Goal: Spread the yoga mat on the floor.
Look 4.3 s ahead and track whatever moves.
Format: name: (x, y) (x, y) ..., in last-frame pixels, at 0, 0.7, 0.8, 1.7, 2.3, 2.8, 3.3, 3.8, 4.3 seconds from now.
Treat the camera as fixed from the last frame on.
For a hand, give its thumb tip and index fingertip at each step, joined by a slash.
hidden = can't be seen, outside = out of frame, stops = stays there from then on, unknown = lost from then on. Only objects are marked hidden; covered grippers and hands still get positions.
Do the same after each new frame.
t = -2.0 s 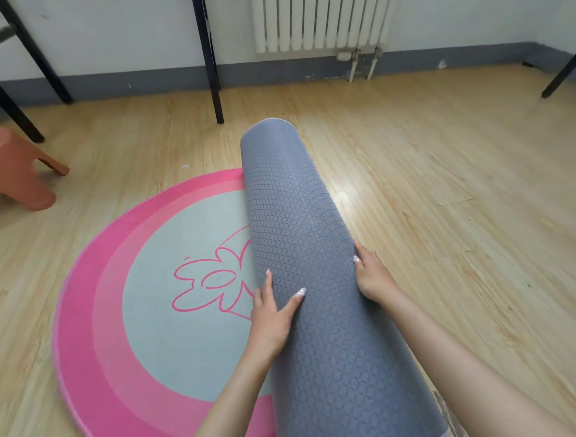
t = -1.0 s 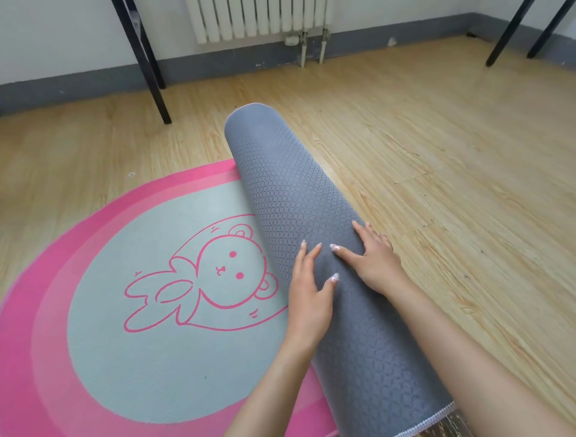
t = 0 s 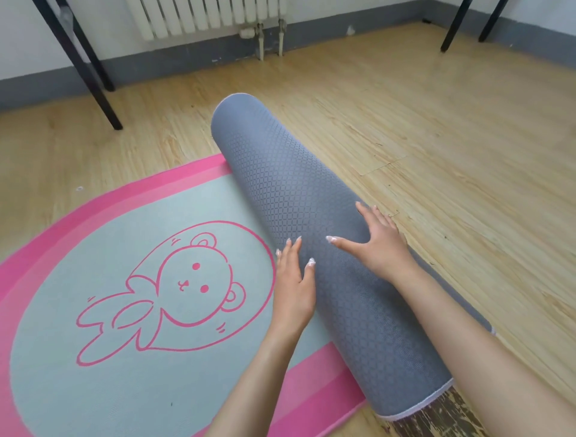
pink and gray oval yoga mat: (284, 257) (295, 254) (294, 250) (307, 232) (304, 229) (310, 230) (305, 232) (304, 233) (307, 226)
left hand: (310, 259)/(299, 234) (363, 258)/(356, 231) (367, 253)/(363, 227) (417, 217)/(422, 199) (390, 225)/(373, 204) (413, 217)/(410, 197) (395, 275)/(388, 234) (387, 290)/(384, 239) (389, 291)/(384, 237)
right hand: (329, 237)/(357, 199) (367, 233)/(392, 203) (373, 228)/(397, 200) (429, 228)/(447, 203) (441, 215)/(466, 196) (425, 231)/(449, 199) (433, 228)/(465, 191) (444, 220)/(475, 185) (479, 187)/(490, 174)

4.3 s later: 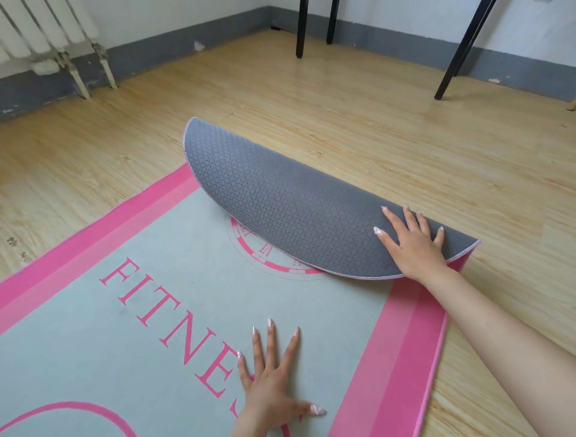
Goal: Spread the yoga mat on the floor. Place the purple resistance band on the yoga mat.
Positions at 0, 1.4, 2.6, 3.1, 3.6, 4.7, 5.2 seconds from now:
pink and gray oval yoga mat: (207, 311) (210, 316) (215, 300) stops
left hand: (324, 416)/(296, 329) (315, 255)/(312, 236) (291, 299)/(293, 276) (251, 322)/(256, 297) outside unknown
right hand: (379, 230)/(384, 208) (416, 227)/(422, 211) (370, 253)/(374, 240) (331, 274)/(332, 256) (250, 360)/(242, 330) unknown

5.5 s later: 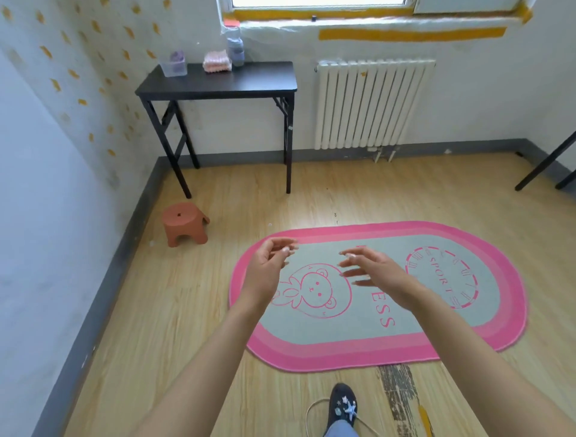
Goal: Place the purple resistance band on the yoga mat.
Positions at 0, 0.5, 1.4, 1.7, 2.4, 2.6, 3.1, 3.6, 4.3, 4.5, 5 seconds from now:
left hand: (286, 250)/(296, 243) (190, 257)/(213, 247) (95, 161)/(114, 157) (92, 128)/(107, 123) (40, 90)/(50, 86) (41, 87)/(51, 84) (88, 52)/(97, 50) (113, 37)/(119, 37) (121, 26)/(125, 25) (124, 27)/(128, 26) (148, 22)/(152, 20)
right hand: (351, 256)/(340, 255) (301, 245)/(289, 249) (182, 141)/(182, 144) (164, 109)/(162, 113) (95, 77)/(98, 82) (93, 76)/(96, 80) (118, 45)/(119, 50) (140, 35)/(138, 40) (142, 23)/(141, 27) (145, 21)/(144, 25) (174, 20)/(171, 22)

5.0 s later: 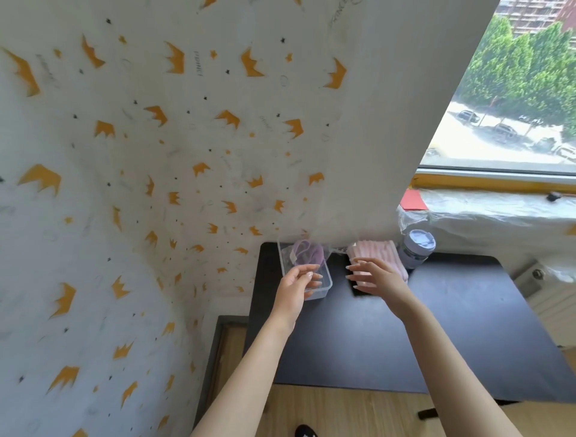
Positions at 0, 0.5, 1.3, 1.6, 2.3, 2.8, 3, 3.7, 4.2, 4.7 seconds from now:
clear plastic bag: (313, 251) (313, 251) (313, 251) (320, 254) (327, 251) (332, 252) (331, 253) (325, 255) (318, 261) (316, 261)
left hand: (308, 272)/(318, 267) (306, 262)/(312, 259) (322, 282)/(326, 282) (321, 275)/(327, 278) (330, 220)/(326, 231) (342, 215)/(330, 230) (333, 220)/(328, 232) (323, 222)/(322, 232) (294, 241)/(298, 253) (298, 257)/(301, 255)
right hand: (361, 265)/(352, 261) (360, 244)/(353, 242) (368, 241)/(358, 238) (364, 240)/(354, 238) (341, 231)/(331, 234) (335, 234)/(326, 235) (335, 237)/(323, 237) (325, 243)/(330, 243) (325, 248)/(326, 249) (318, 249)/(321, 256)

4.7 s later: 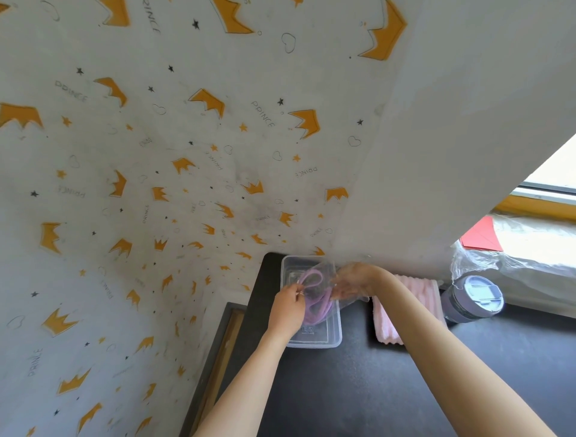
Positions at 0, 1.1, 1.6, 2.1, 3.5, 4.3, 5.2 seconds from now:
purple figure-eight resistance band: (316, 297) (310, 301) (310, 302) (312, 304) (341, 290) (393, 279) (485, 271)
clear plastic bag: (328, 288) (327, 292) (327, 293) (328, 295) (338, 284) (322, 287) (316, 291)
left hand: (300, 291)/(305, 286) (297, 293)/(300, 289) (296, 297)/(300, 290) (298, 298)/(301, 291) (278, 266)/(289, 273) (267, 273)/(278, 281) (256, 288)/(268, 295)
right hand: (329, 283)/(331, 293) (311, 299)/(310, 299) (316, 294)/(313, 291) (316, 301)/(316, 294) (366, 284)/(358, 277) (424, 260)/(416, 258) (490, 240)/(486, 239)

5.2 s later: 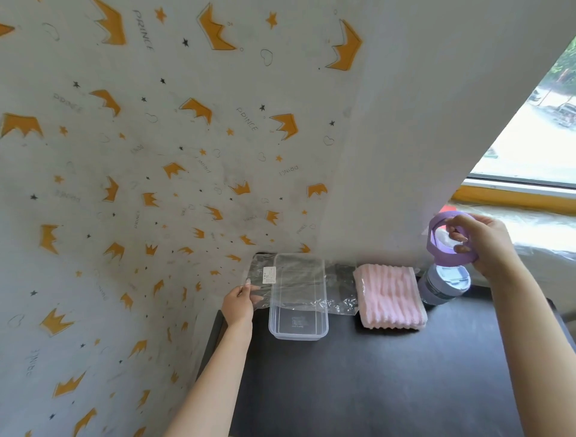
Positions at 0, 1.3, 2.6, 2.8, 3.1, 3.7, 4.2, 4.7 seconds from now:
purple figure-eight resistance band: (441, 241) (329, 263) (316, 295) (322, 321) (309, 394) outside hidden hidden
left hand: (247, 283)/(258, 288) (293, 253)/(322, 264) (268, 263)/(277, 254) (272, 287)/(282, 280) (253, 350)/(272, 340) outside unknown
right hand: (450, 222)/(446, 220) (352, 238)/(347, 237) (366, 296)/(344, 290) (374, 322)/(348, 319) (373, 423)/(349, 388) outside unknown

